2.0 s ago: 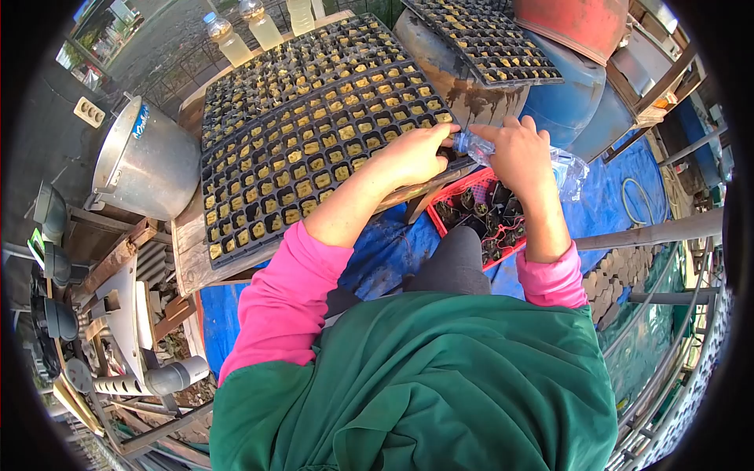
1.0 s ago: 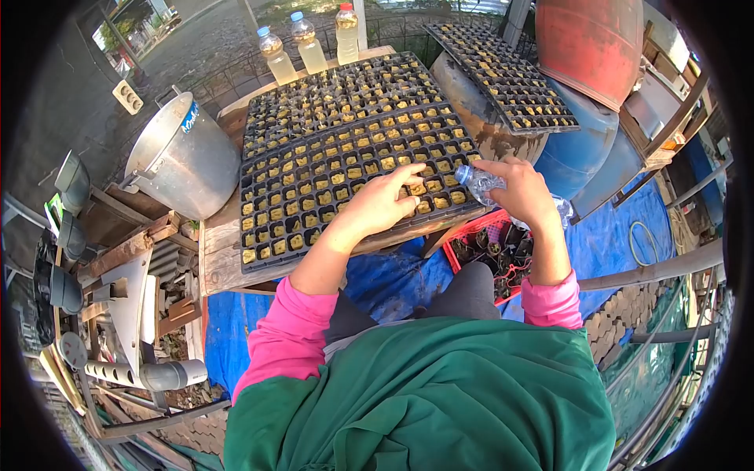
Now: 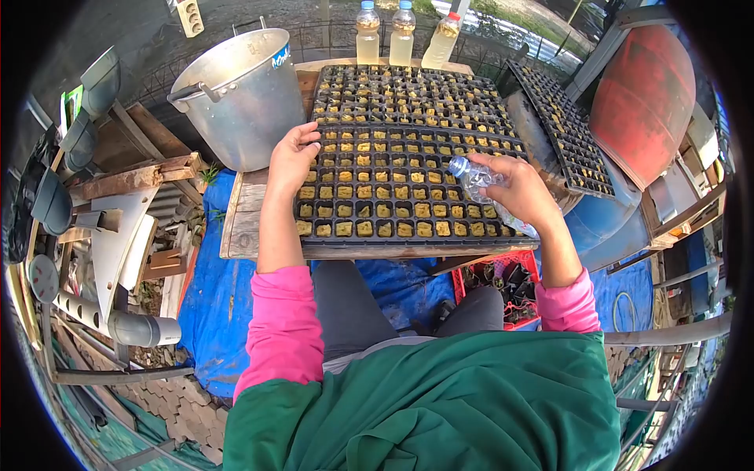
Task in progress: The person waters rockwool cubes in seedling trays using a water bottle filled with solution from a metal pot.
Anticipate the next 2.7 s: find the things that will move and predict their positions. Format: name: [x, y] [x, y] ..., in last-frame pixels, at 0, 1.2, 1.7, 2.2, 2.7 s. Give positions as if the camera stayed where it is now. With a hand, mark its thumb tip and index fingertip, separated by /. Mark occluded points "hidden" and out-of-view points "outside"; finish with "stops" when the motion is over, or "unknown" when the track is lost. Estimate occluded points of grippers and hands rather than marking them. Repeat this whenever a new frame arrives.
crumpled clear plastic bottle with blue cap: [492, 194] [376, 102] [380, 99] [381, 101] [386, 101]
right hand: [487, 193]/[474, 157] [355, 110]/[338, 93] [361, 108]/[343, 96] [360, 105]/[344, 100] [364, 100]/[345, 96]

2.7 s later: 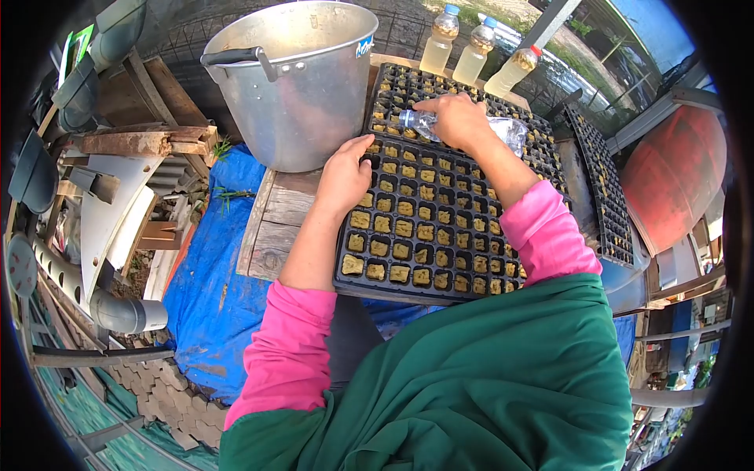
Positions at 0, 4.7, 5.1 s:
crumpled clear plastic bottle with blue cap: [464, 130] [507, 147] [507, 147]
right hand: [440, 122]/[418, 109] [484, 137]/[465, 130] [485, 139]/[465, 128]

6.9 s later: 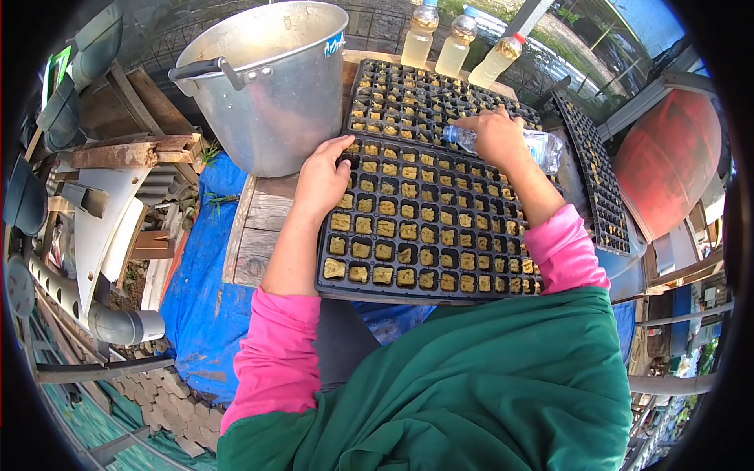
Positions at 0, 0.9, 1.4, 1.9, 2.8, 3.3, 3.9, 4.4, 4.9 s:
crumpled clear plastic bottle with blue cap: [504, 144] [518, 150] [518, 147] [517, 143] [529, 152] [530, 147] [530, 158] [496, 81] [247, 23]
right hand: [482, 135]/[459, 125] [499, 142]/[477, 131] [497, 139]/[476, 131] [491, 137]/[474, 133] [510, 143]/[489, 135] [497, 137]/[492, 138] [508, 148]/[492, 136] [476, 44]/[472, 8] [230, 19]/outside

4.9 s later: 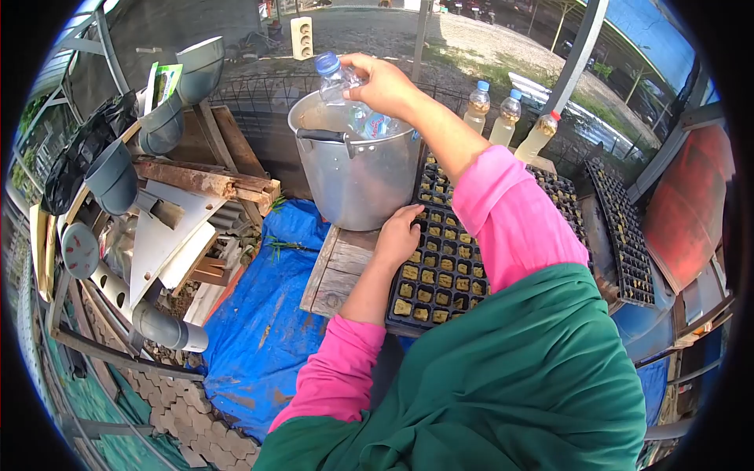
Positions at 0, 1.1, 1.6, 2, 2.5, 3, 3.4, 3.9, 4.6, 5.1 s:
black seedling tray with rockwool cubes: [454, 268] [454, 268] [461, 267] [461, 262] [466, 261] [474, 271] [512, 249] [580, 217] [600, 201] [595, 203]
left hand: [416, 227]/[420, 206] [413, 238]/[409, 214] [413, 248]/[401, 250] [413, 248]/[408, 244] [412, 249]/[413, 242] [430, 256]/[425, 237] [477, 245]/[469, 226] [580, 192]/[573, 180] [598, 167]/[593, 162] [592, 172]/[587, 169]
right hand: [342, 97]/[338, 61] [511, 228]/[507, 203] [596, 307]/[603, 298] [592, 316]/[587, 318] [599, 319]/[594, 317] [617, 319]/[613, 313] [650, 298]/[646, 291] [686, 267]/[680, 264] [677, 236]/[675, 237] [666, 244]/[661, 243]

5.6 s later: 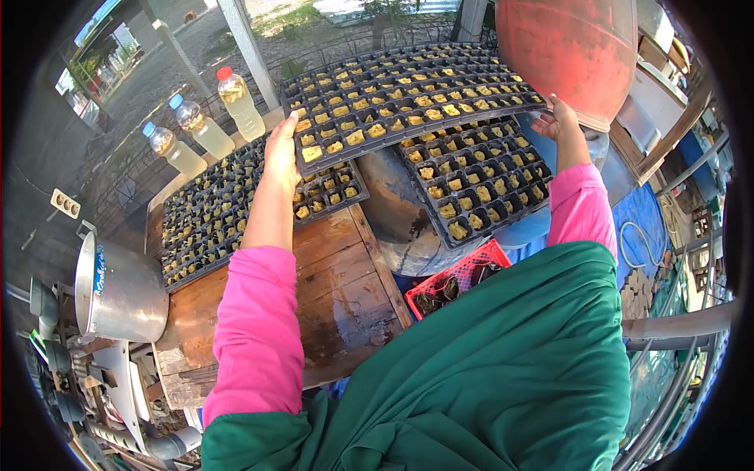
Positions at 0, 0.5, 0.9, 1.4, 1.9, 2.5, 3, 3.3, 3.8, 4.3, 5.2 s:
black seedling tray with rockwool cubes: [410, 97] [407, 90] [401, 83] stops
black seedling tray with sprouting rockwool cubes: [236, 210] [236, 210] [236, 210] [236, 210] [241, 204] [245, 208] [263, 241] [273, 258] [277, 258] [282, 253] [282, 253]
large metal pot: [120, 291] [120, 291] [120, 291] [120, 291] [120, 291] [120, 291] [120, 291] [120, 291] [120, 291] [120, 291] [106, 307]
left hand: [294, 114]/[304, 115] [289, 126]/[307, 130] [300, 157]/[298, 150] [257, 205]/[261, 189] [200, 305]/[204, 287] [179, 345]/[181, 328] [174, 344]/[172, 331] [182, 356]/[180, 343] [168, 352]/[165, 339] [110, 344]/[110, 338] [95, 356]/[91, 357]
right hand: [548, 91]/[545, 101] [540, 89]/[551, 90] [482, 133]/[496, 110] [390, 214]/[393, 196] [285, 245]/[279, 235] [269, 256]/[265, 252] [293, 310]/[281, 302] [305, 341]/[291, 334] [296, 357]/[288, 351] [143, 351]/[138, 339] [107, 334]/[104, 331]

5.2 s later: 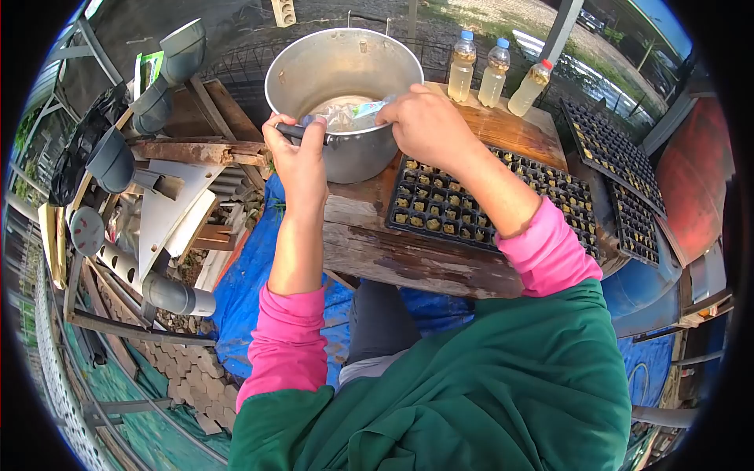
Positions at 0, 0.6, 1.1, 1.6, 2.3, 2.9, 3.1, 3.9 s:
crumpled clear plastic bottle with blue cap: [348, 115] [340, 120] [357, 125] [356, 83] [451, 57] [569, 187] [574, 203] [552, 189]
large metal pot: [344, 104] [363, 104] [377, 112] [340, 104] [339, 109] [336, 106] stops
left hand: [319, 122]/[293, 119] [346, 177]/[313, 170] [362, 191]/[329, 181] [318, 142]/[292, 139] [315, 81]/[290, 84] [296, 72]/[282, 83] [290, 68]/[288, 83] [283, 85]/[286, 92]
right hand: [401, 118]/[381, 113] [351, 136]/[330, 108] [364, 135]/[333, 120] [342, 91]/[349, 58] [466, 23]/[480, 7] [571, 171]/[587, 154] [573, 187]/[592, 171] [538, 184]/[566, 163]

